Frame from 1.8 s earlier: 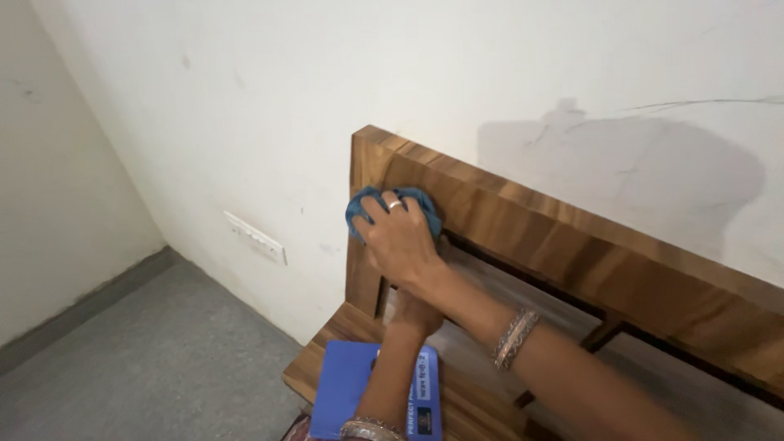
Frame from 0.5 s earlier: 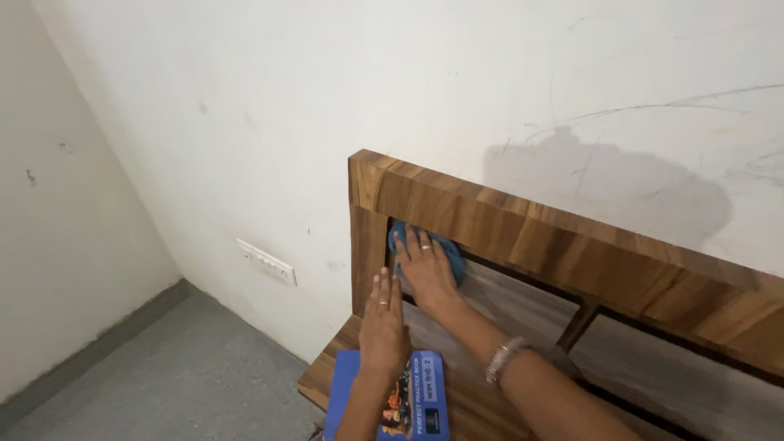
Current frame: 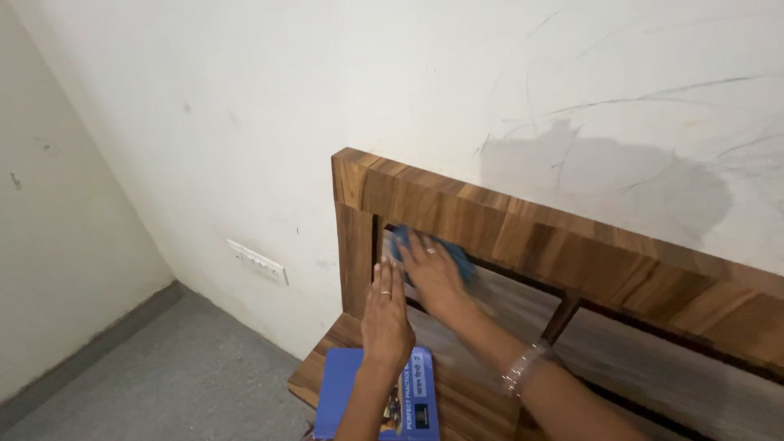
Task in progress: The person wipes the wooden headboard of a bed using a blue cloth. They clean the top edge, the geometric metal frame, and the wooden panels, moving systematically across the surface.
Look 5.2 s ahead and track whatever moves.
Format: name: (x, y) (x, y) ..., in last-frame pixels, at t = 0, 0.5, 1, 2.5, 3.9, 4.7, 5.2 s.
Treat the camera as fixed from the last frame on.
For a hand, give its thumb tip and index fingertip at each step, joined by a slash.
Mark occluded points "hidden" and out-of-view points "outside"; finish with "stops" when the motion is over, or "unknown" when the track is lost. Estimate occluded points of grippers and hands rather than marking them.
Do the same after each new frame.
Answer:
blue cloth: (431, 255) (489, 288) (568, 331) (752, 403) outside outside outside
left hand: (391, 315)/(390, 262) (427, 338)/(429, 277) (484, 364)/(490, 293) (604, 395)/(607, 312) (668, 413)/(696, 355) (669, 403)/(667, 350) (674, 404)/(674, 360)
right hand: (409, 275)/(399, 234) (472, 311)/(450, 264) (559, 363)/(535, 309) outside/(697, 351) outside outside outside

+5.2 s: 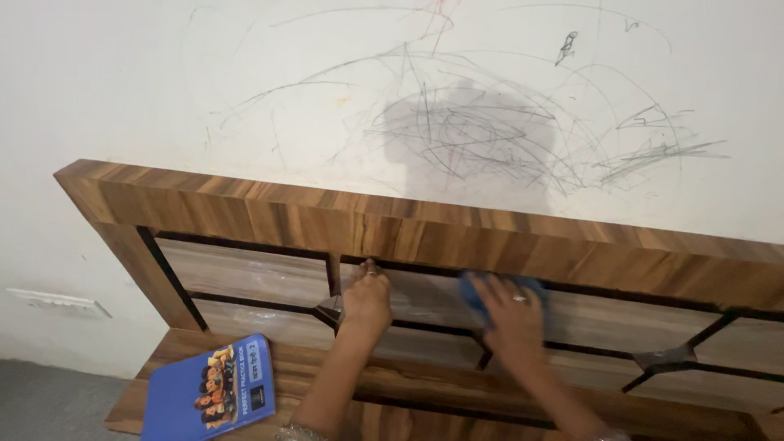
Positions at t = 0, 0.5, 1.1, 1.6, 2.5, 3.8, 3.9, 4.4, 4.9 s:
blue cloth: (502, 298) (469, 294) (576, 309) (616, 308) (580, 301) (557, 324) (553, 329) (559, 314) (556, 320)
left hand: (376, 303)/(376, 272) (373, 301)/(376, 268) (424, 314)/(424, 267) (519, 318)/(527, 278) (513, 304)/(516, 279) (500, 319)/(518, 282) (497, 317)/(520, 279) (512, 312)/(528, 290) (517, 307)/(532, 287)
right hand: (488, 331)/(471, 270) (461, 314)/(440, 268) (555, 332)/(541, 271) (596, 334)/(588, 276) (567, 332)/(560, 287) (541, 342)/(527, 320) (537, 350)/(521, 330) (549, 331)/(539, 317) (536, 337)/(535, 334)

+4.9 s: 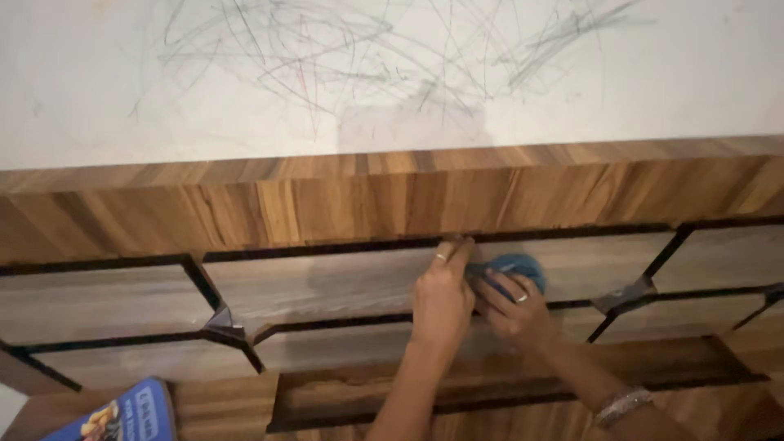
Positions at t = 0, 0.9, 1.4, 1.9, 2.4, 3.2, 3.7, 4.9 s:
blue cloth: (506, 278) (505, 251) (504, 265) (510, 281) (542, 242) (569, 250) (575, 252) (623, 246)
left hand: (453, 269)/(467, 240) (449, 245)/(471, 220) (457, 247)/(479, 224) (470, 244)/(490, 219) (491, 282)/(498, 231) (520, 300)/(531, 251) (529, 301)/(543, 253) (535, 297)/(550, 251)
right hand: (487, 304)/(484, 300) (485, 277)/(468, 262) (485, 291)/(470, 273) (489, 306)/(472, 293) (526, 266)/(515, 252) (558, 269)/(543, 250) (564, 276)/(554, 260) (619, 259)/(610, 237)

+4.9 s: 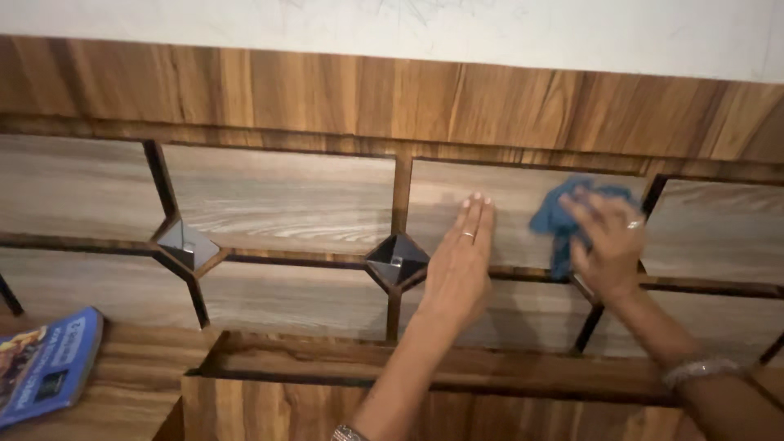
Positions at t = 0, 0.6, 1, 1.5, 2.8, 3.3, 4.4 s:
blue cloth: (579, 218) (525, 239) (441, 224) (345, 209) (278, 168) (231, 173) (232, 235)
left hand: (473, 259)/(486, 200) (461, 261)/(473, 200) (388, 237)/(388, 173) (271, 210)/(254, 147) (203, 232)/(185, 173) (180, 233)/(162, 177) (161, 241)/(142, 197)
right hand: (579, 237)/(562, 203) (512, 261)/(492, 242) (440, 250)/(411, 220) (325, 235)/(302, 220) (269, 192)/(239, 172) (222, 201)/(196, 176) (197, 263)/(183, 235)

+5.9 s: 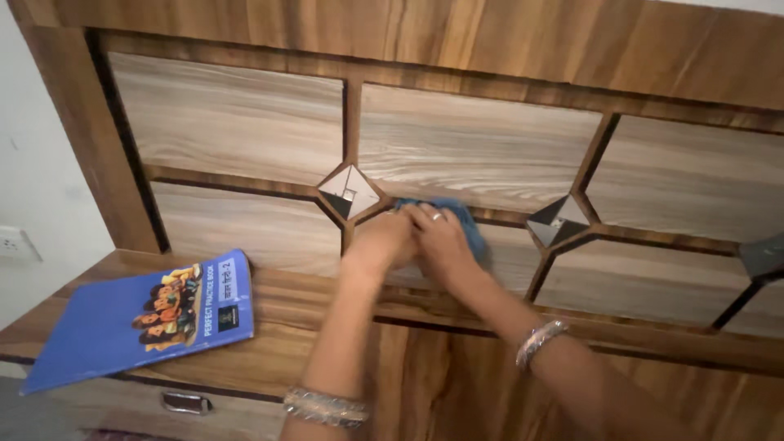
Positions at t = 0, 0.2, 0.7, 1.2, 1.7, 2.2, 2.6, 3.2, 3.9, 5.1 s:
blue cloth: (443, 229) (493, 239) (523, 244) (594, 221) (540, 275) (543, 268) (590, 266) (591, 265) (619, 269) (602, 236)
left hand: (404, 237)/(403, 228) (415, 246)/(411, 237) (459, 246)/(453, 241) (493, 250)/(490, 245) (511, 264)/(506, 258) (457, 282)/(455, 274) (503, 285)/(488, 273) (516, 277)/(510, 268) (566, 269)/(566, 249) (579, 262)/(553, 235)
right hand: (419, 242)/(404, 215) (480, 254)/(465, 216) (514, 243)/(497, 212) (599, 233)/(607, 190) (550, 268)/(556, 234) (546, 259)/(555, 243) (577, 254)/(572, 229) (601, 259)/(586, 228) (630, 260)/(626, 217) (637, 210)/(645, 182)

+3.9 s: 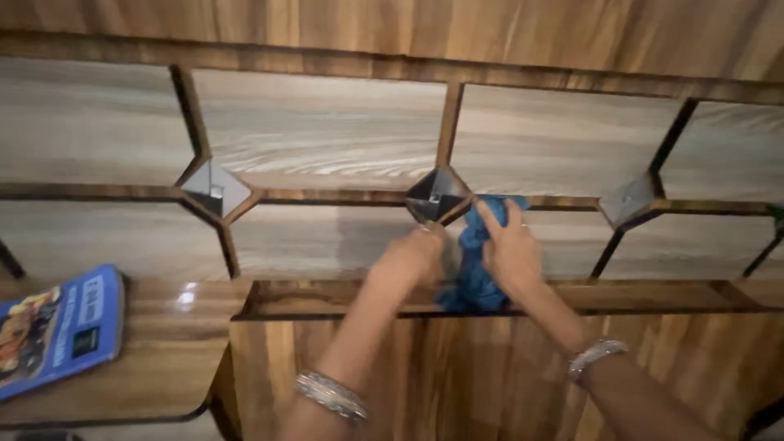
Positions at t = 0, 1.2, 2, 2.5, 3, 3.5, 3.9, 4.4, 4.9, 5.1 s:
blue cloth: (483, 255) (447, 225) (325, 265) (279, 255) (283, 258) (288, 276) (316, 257) (350, 279) (376, 281) (393, 271)
left hand: (432, 261)/(435, 241) (441, 252)/(418, 229) (309, 270)/(297, 226) (296, 256)/(263, 201) (312, 254)/(269, 204) (329, 286)/(258, 257) (324, 267)/(305, 220) (341, 278)/(341, 243) (371, 283)/(379, 251) (382, 262)/(389, 231)
right hand: (492, 246)/(482, 205) (460, 197)/(457, 171) (350, 251)/(330, 218) (308, 249)/(286, 209) (302, 242)/(288, 212) (313, 281)/(284, 257) (339, 255)/(329, 237) (373, 271)/(366, 263) (405, 276)/(394, 262) (421, 258)/(410, 241)

